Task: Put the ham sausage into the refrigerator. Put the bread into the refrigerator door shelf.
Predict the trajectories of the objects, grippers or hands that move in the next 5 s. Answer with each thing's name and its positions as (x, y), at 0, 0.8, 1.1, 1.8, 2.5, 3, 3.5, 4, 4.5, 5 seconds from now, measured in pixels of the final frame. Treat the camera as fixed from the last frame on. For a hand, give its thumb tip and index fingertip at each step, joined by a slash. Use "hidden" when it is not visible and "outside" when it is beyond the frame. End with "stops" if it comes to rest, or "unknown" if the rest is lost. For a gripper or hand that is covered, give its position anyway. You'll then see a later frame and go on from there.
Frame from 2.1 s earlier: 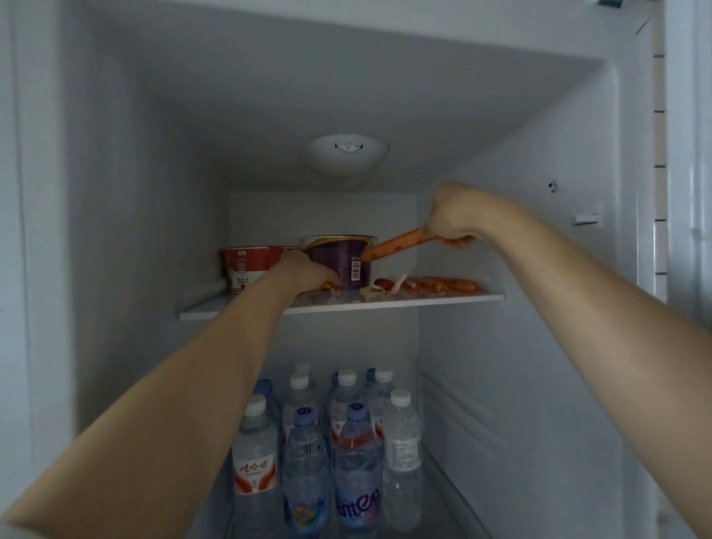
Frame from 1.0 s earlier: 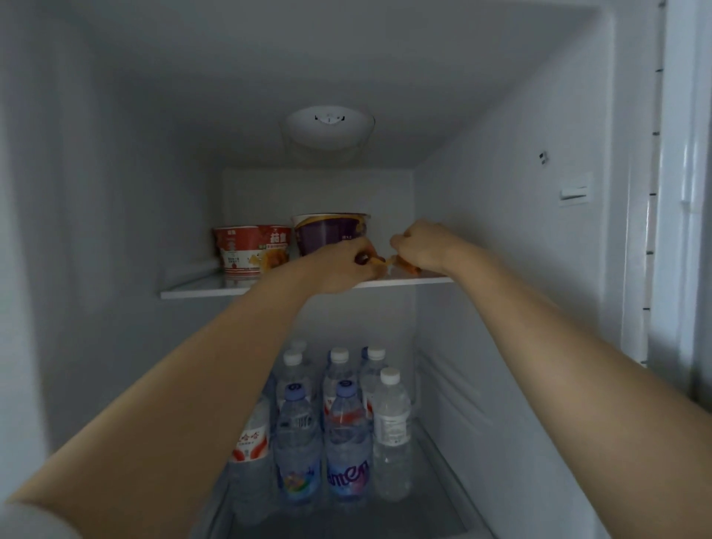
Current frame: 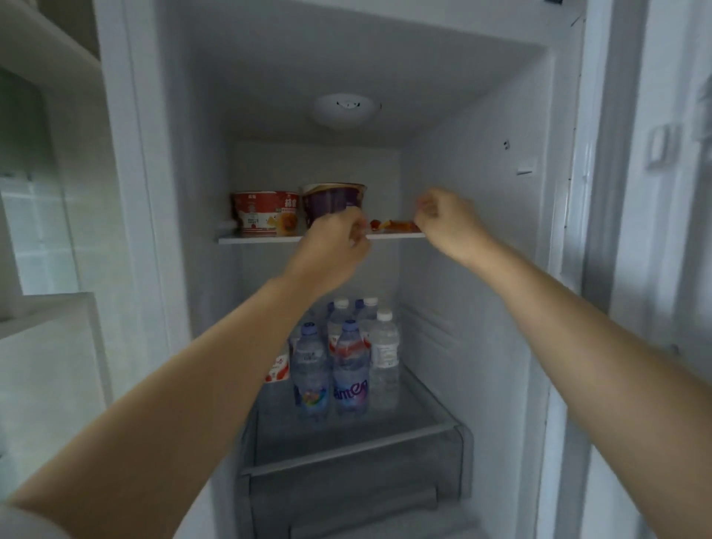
left hand: (361, 234)/(367, 224) outside unknown
right hand: (417, 210)/(416, 198) outside unknown

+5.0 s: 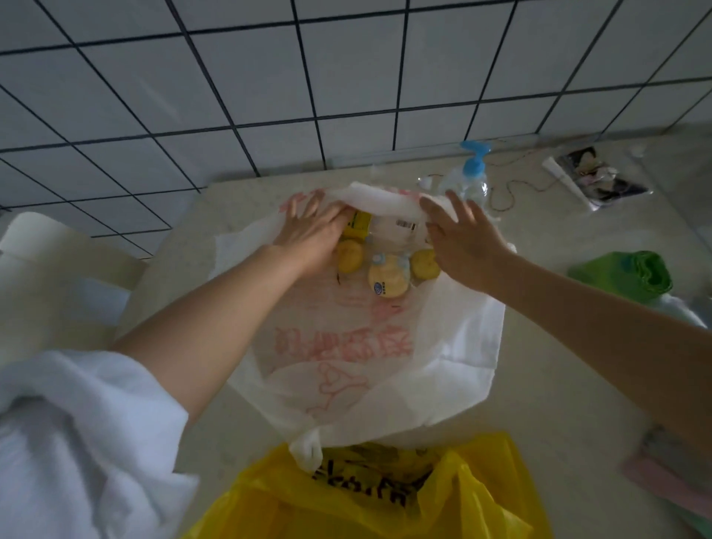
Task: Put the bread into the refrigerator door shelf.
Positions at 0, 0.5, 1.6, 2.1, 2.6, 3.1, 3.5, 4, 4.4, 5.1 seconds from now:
wrapped bun with blue label: (388, 277) (388, 277) (381, 281) (331, 322) outside outside hidden hidden hidden hidden
pale bun in clear wrapper: hidden (441, 233) (449, 245) (402, 305) outside hidden hidden hidden hidden hidden
white plastic bag with red print: (367, 311) (377, 295) (375, 295) (363, 308) (363, 308) (363, 308) hidden hidden hidden hidden
left hand: (326, 240)/(352, 199) (344, 232)/(360, 190) (363, 284)/(380, 241) (344, 358)/(313, 294) outside outside unknown
right hand: (440, 248)/(429, 213) (465, 243)/(435, 198) (477, 257)/(439, 225) (409, 338)/(390, 268) outside unknown

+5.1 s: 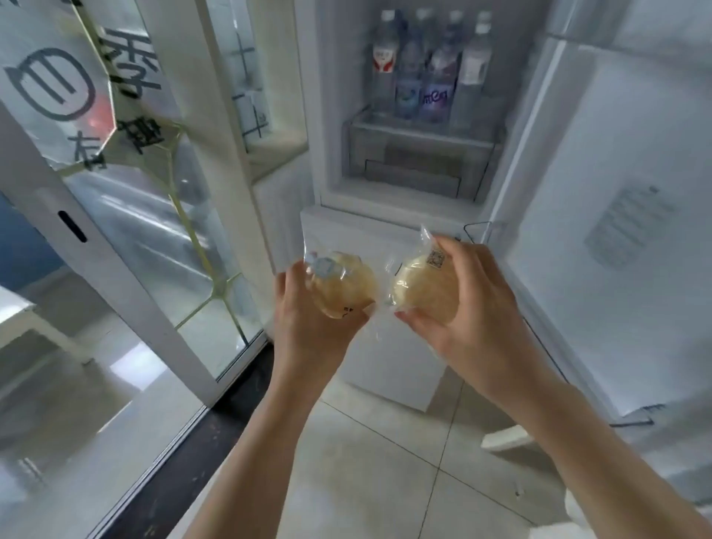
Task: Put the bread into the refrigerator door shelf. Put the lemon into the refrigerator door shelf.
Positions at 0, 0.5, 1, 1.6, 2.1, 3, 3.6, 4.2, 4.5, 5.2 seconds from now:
wrapped bun with blue label: (340, 283) (403, 139) (482, 1) outside outside outside outside hidden hidden hidden
pale bun in clear wrapper: (426, 288) (479, 125) outside outside outside outside outside hidden hidden hidden
left hand: (377, 303)/(324, 254) (437, 161)/(392, 120) (520, 19)/outside outside outside outside (537, 178)/(565, 159) outside outside outside
right hand: (393, 312)/(426, 236) (437, 161)/(491, 67) (497, 13)/outside outside (652, 1)/outside outside (563, 216)/(601, 179) outside outside outside

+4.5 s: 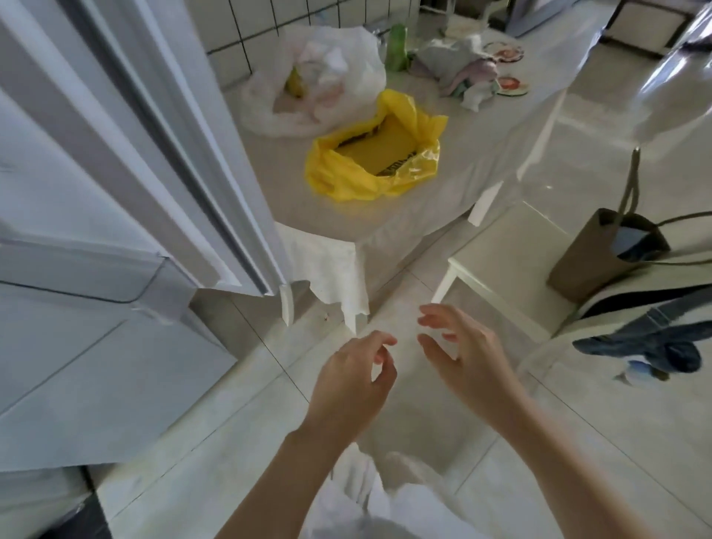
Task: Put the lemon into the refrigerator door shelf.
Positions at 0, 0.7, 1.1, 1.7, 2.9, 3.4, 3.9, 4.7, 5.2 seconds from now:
small yellow lemon with stem: (295, 87) (295, 87) (295, 87) (295, 87) (297, 86) (306, 98) (316, 93) (352, 124) (419, 248)
larger yellow lemon: hidden hidden hidden hidden (332, 88) (335, 79) (340, 52) (371, 93) (433, 188)
left hand: (391, 354)/(399, 339) (419, 192)/(422, 192) (404, 115)/(401, 124) (341, 67)/(338, 64) (291, 89)/(289, 74) (300, 94)/(305, 87) (325, 88)/(313, 92) (361, 111)/(341, 114) (426, 228)/(404, 240)
right hand: (419, 340)/(417, 310) (463, 179)/(459, 169) (437, 104)/(433, 96) (375, 40)/(369, 35) (334, 93)/(326, 90) (337, 86)/(329, 84) (342, 63)/(336, 55) (375, 114)/(357, 91) (446, 210)/(408, 190)

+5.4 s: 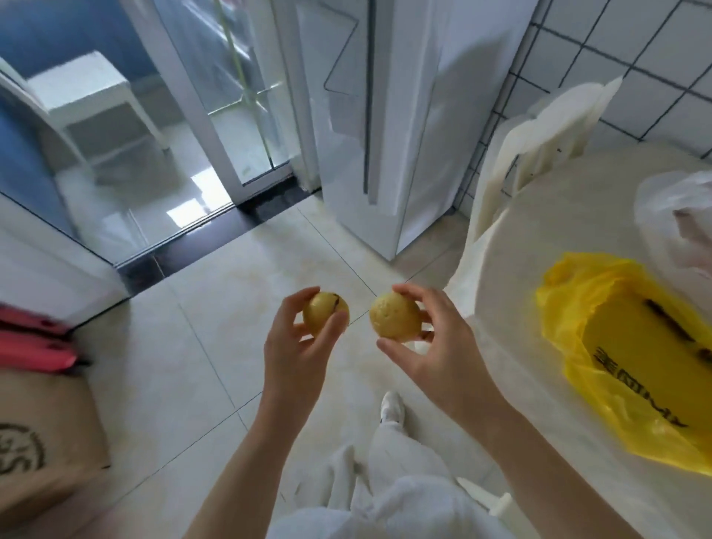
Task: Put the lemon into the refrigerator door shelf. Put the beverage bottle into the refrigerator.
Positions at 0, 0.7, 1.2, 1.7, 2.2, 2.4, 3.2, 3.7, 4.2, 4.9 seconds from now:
small yellow lemon with stem: (325, 313) (208, 111) (252, 28) outside (394, 2) (401, 23) (398, 41) (396, 34) stops
larger yellow lemon: (396, 317) (254, 114) (278, 32) (336, 8) (387, 25) (388, 38) (385, 52) stops
left hand: (344, 311)/(322, 289) (221, 103)/(207, 93) (261, 22)/(256, 10) outside (387, 11)/outside (390, 27)/(413, 8) (390, 30)/(415, 20) outside (281, 84)/(285, 82) (257, 269)/(266, 274)
right hand: (373, 341)/(393, 289) (227, 135)/(247, 87) (255, 47)/(275, 5) (312, 13)/outside (366, 12)/(396, 5) (370, 21)/(396, 21) (373, 35)/(403, 32) (317, 3)/outside (266, 73)/(280, 66) (237, 301)/(260, 302)

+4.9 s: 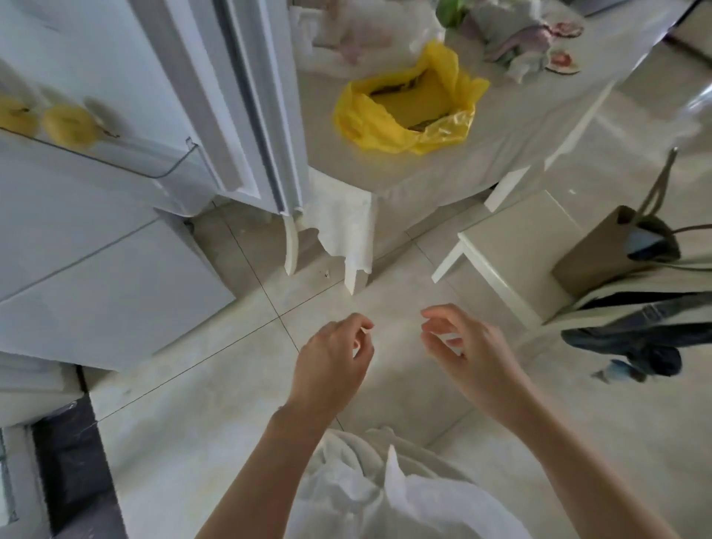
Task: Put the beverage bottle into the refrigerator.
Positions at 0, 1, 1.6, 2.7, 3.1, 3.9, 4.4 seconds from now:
white plastic bag with red print: (362, 36) (362, 36) (362, 36) (363, 41) (361, 40) (359, 42) (352, 51)
left hand: (369, 333)/(372, 325) (446, 144)/(446, 140) (434, 77)/(432, 75) (328, 48)/(317, 44) (309, 40)/(288, 24) (292, 26)/(289, 35) (294, 44)/(280, 51)
right hand: (423, 338)/(421, 317) (498, 132)/(493, 128) (487, 47)/(478, 45) (364, 19)/(357, 20) (355, 15)/outside (333, 2)/(343, 8) (342, 18)/(344, 17)

